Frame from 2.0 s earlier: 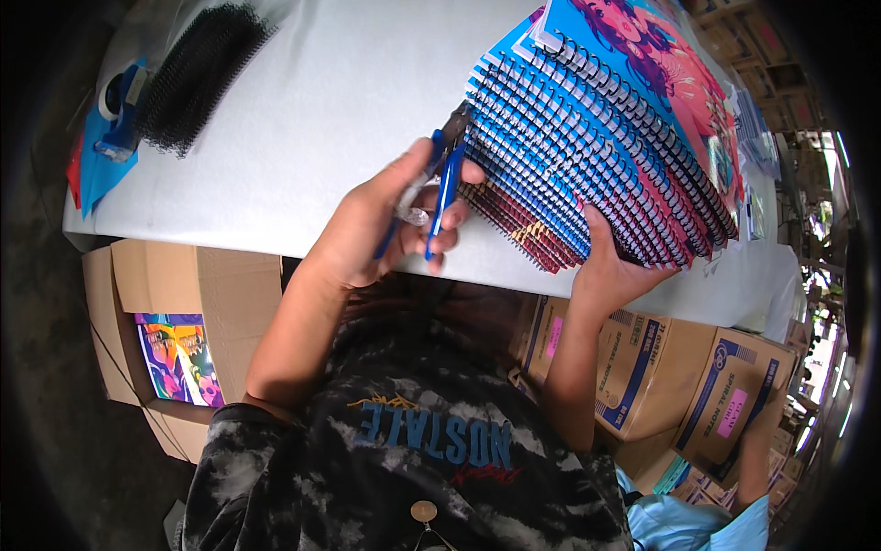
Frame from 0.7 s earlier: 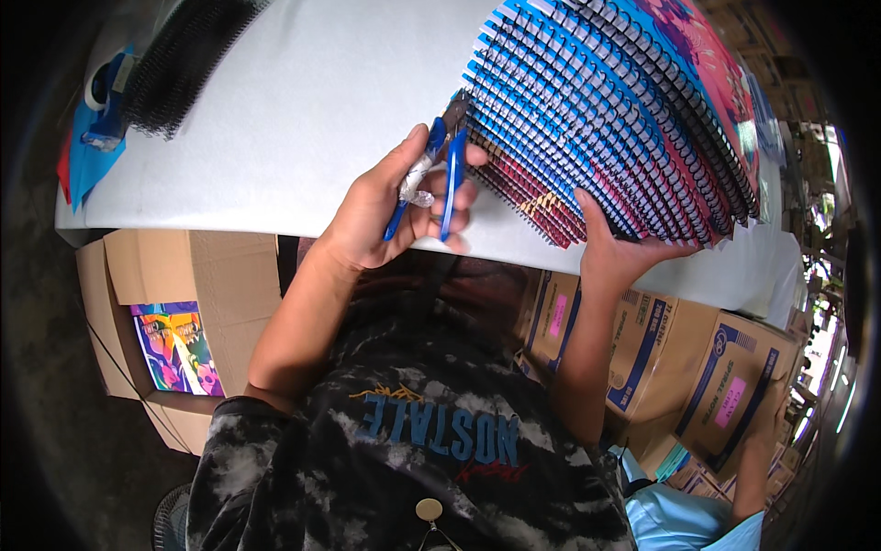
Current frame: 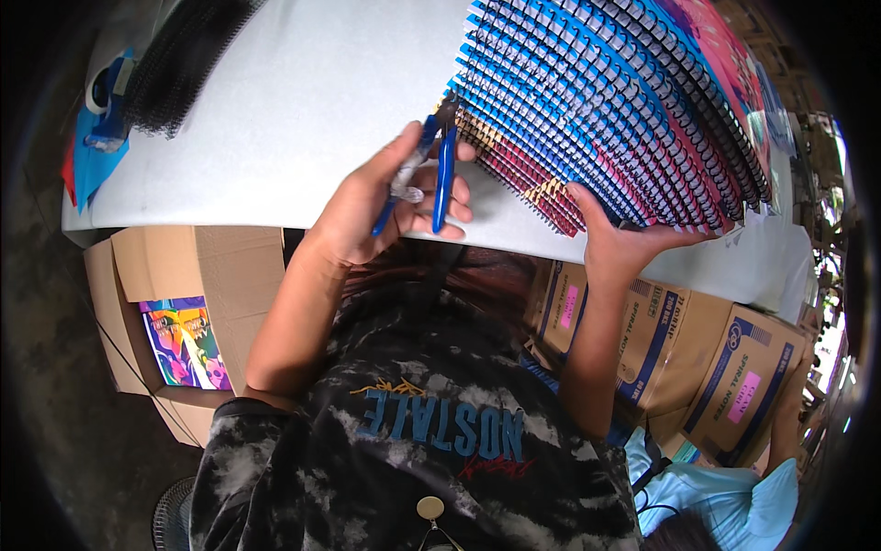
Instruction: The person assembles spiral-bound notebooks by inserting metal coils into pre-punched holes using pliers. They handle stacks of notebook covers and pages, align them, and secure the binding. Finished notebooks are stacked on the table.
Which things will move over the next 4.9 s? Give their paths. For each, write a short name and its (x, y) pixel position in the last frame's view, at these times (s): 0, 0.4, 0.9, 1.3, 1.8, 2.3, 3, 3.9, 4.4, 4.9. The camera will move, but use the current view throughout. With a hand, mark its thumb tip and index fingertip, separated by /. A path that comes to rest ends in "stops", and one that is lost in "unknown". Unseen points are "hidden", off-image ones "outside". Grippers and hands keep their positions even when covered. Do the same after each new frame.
blue-handled cutting pliers: (435, 146) (431, 144) (426, 170) (424, 159) (420, 165) (421, 170) (431, 175) (424, 168) (424, 142) (427, 151)
left hand: (411, 122)/(467, 155) (427, 141)/(433, 155) (409, 145)/(446, 172) (413, 145)/(432, 175) (378, 140)/(451, 166) (385, 144)/(455, 164) (366, 140)/(416, 163) (379, 148)/(445, 168) (411, 153)/(412, 178) (400, 155)/(413, 184)
right hand: (580, 180)/(722, 209) (568, 189)/(709, 222) (556, 197)/(694, 223) (550, 197)/(680, 220) (535, 194)/(665, 221) (526, 186)/(660, 221) (510, 261)/(566, 242) (576, 255)/(630, 244) (541, 208)/(590, 205) (529, 218)/(594, 212)

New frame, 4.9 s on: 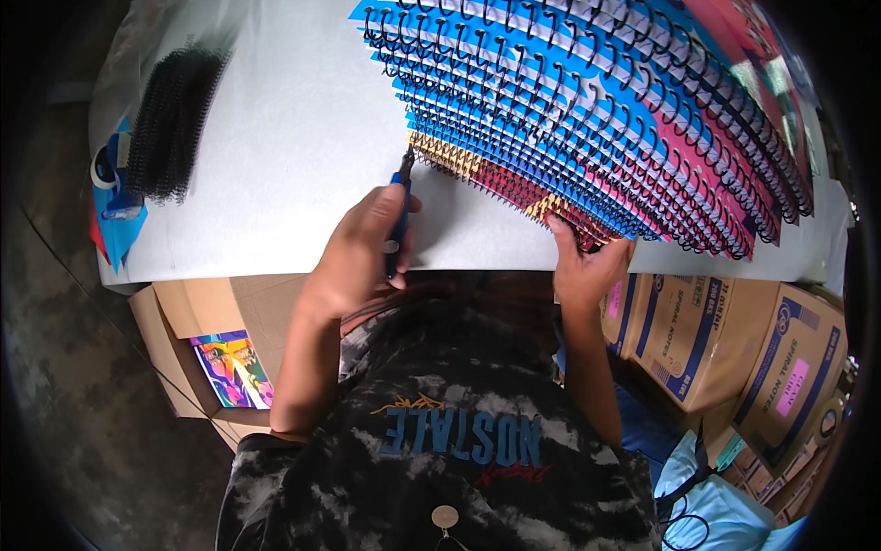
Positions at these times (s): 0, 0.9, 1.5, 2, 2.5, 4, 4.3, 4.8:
blue-handled cutting pliers: (399, 189) (396, 179) (393, 178) (300, 176) stops
stack of pink and blue spiral notebooks: (592, 110) (592, 110) (592, 110) (592, 110) (622, 58) (694, 67) (558, 43) (573, 58)
left hand: (389, 187)/(414, 209) (372, 187)/(412, 218) (395, 209)/(370, 190) (380, 208)/(368, 161) (417, 88)/(476, 72) outside (360, 160)/(372, 120) (346, 104)/(426, 103)
right hand: (540, 222)/(608, 204) (524, 224)/(610, 204) (531, 232)/(615, 207) (731, 86)/(667, 52) (660, 106)/(607, 108) (747, 238)/(753, 126) (669, 84)/(642, 54) (677, 161)/(619, 119)

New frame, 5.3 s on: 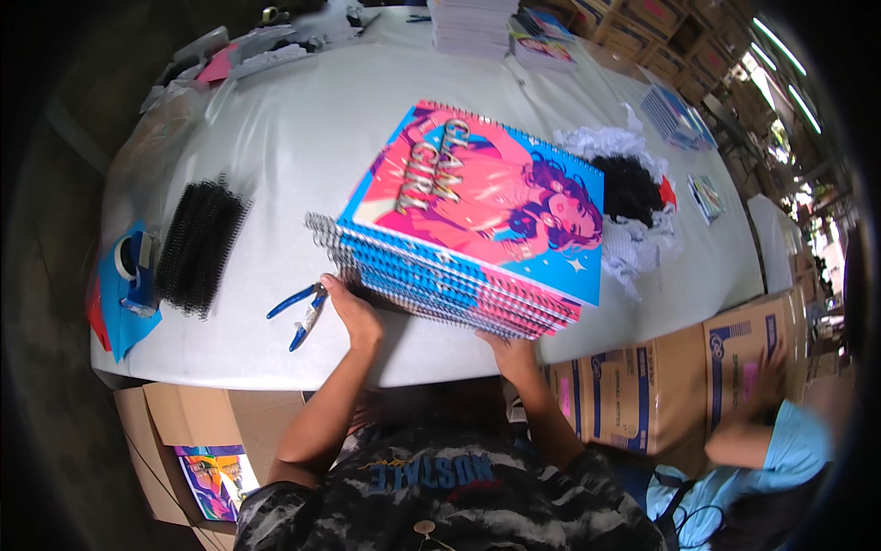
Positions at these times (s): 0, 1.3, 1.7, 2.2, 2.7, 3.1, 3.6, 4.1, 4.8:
blue-handled cutting pliers: (306, 304) (306, 304) (306, 304) (311, 309) (364, 333) (379, 326) (375, 322) (371, 321) (366, 318)
stack of pink and blue spiral notebooks: (465, 220) (468, 219) (482, 213) (426, 251) stops
left hand: (320, 272)/(348, 250) (310, 265)/(336, 245) (301, 210)/(324, 220) (321, 331)/(290, 303) (353, 326)/(395, 323) (366, 317)/(409, 318) (358, 310)/(407, 320) (354, 309)/(403, 318) (349, 303)/(398, 320)
right hand: (474, 335)/(486, 311) (505, 323)/(553, 285) (545, 297)/(586, 245) (434, 374)/(486, 269) (364, 271)/(360, 250) (366, 272)/(361, 256) (363, 270)/(360, 259) (352, 266)/(349, 255) (339, 256)/(337, 245)

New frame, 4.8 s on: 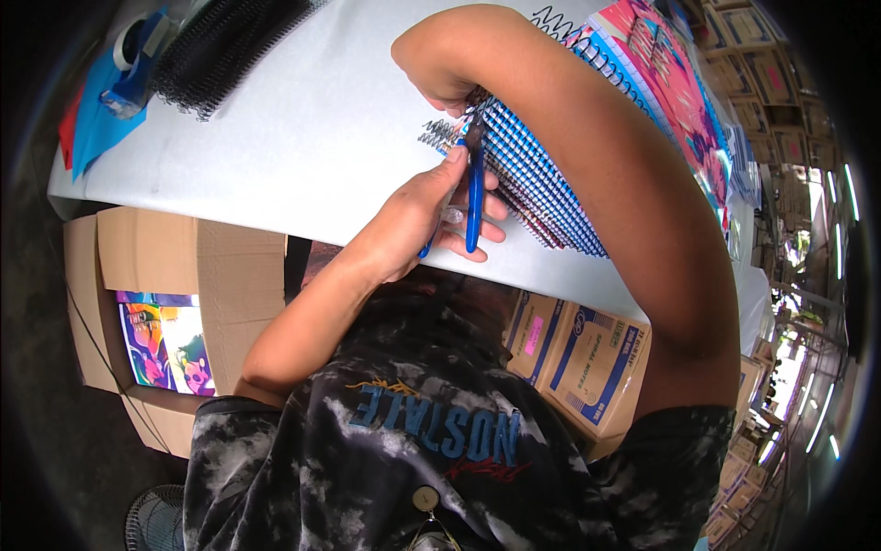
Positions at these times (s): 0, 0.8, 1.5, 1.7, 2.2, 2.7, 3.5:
blue-handled cutting pliers: (468, 171) (484, 160) (496, 174) (494, 156) (494, 163) (497, 151) (504, 141)
left hand: (455, 143)/(493, 189) (464, 131)/(503, 186) (474, 139)/(519, 192) (481, 130)/(527, 178) (477, 132)/(523, 188) (479, 118)/(534, 175) (478, 108)/(545, 177)
right hand: (450, 85)/(445, 74) (460, 82)/(456, 71) (471, 73)/(468, 61) (485, 75)/(480, 61) (501, 77)/(485, 75) (499, 66)/(499, 68) (465, 42)/(476, 35)

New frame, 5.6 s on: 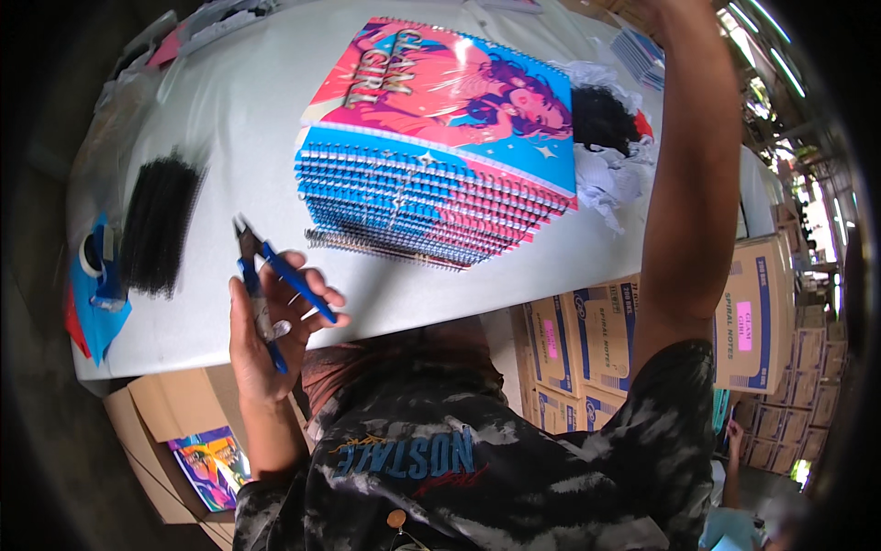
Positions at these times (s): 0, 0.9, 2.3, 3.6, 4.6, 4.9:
blue-handled cutting pliers: (266, 275) (284, 270) (312, 244) (311, 232) (304, 220) (310, 219)
left hand: (225, 281)/(300, 261) (246, 273)/(318, 258) (315, 247)/(322, 249) (321, 237)/(326, 247) (299, 228)/(330, 234) (265, 210)/(360, 221)
right hand: outside (374, 236)/(350, 120) (368, 203)/(352, 109) (363, 178)/(348, 113) (362, 154)/(361, 121) (363, 144)/(369, 132)

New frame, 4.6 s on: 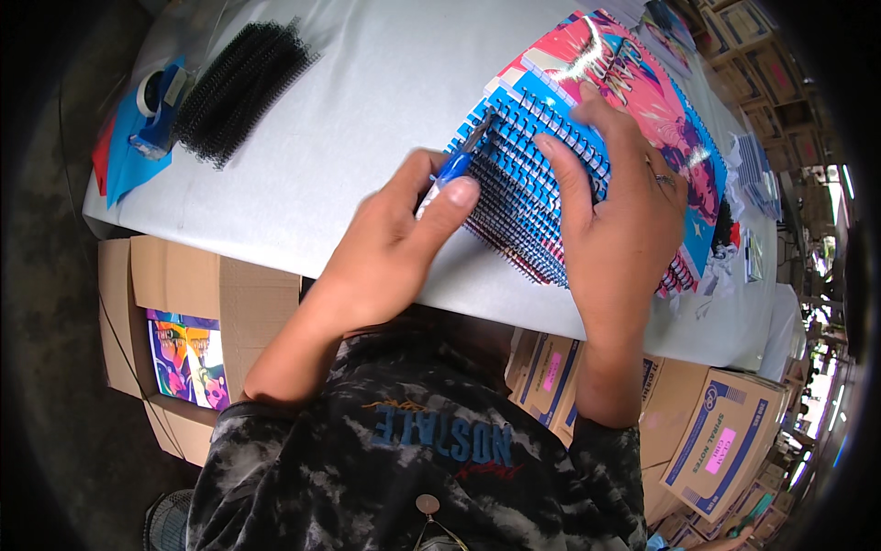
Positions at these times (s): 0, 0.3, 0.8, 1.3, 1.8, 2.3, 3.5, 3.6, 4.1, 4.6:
blue-handled cutting pliers: (454, 165) (472, 171) (414, 221) (437, 202) (433, 204) (423, 223) (425, 212) (421, 230) (409, 238) (414, 250)
left hand: (458, 174)/(465, 192) (429, 132)/(519, 202) (378, 198)/(456, 230) (430, 206)/(448, 215) (426, 203)/(448, 218) (407, 196)/(460, 229) (421, 219)/(429, 226) (402, 208)/(448, 236) (396, 214)/(436, 244) (401, 226)/(445, 247)
right hand: (557, 139)/(576, 108) (568, 131)/(581, 126) (572, 236)/(712, 208) (577, 254)/(639, 235) (566, 255)/(635, 236) (555, 255)/(644, 237) (539, 258)/(652, 281) (537, 255)/(647, 275) (506, 272)/(607, 331) (436, 180)/(432, 165)

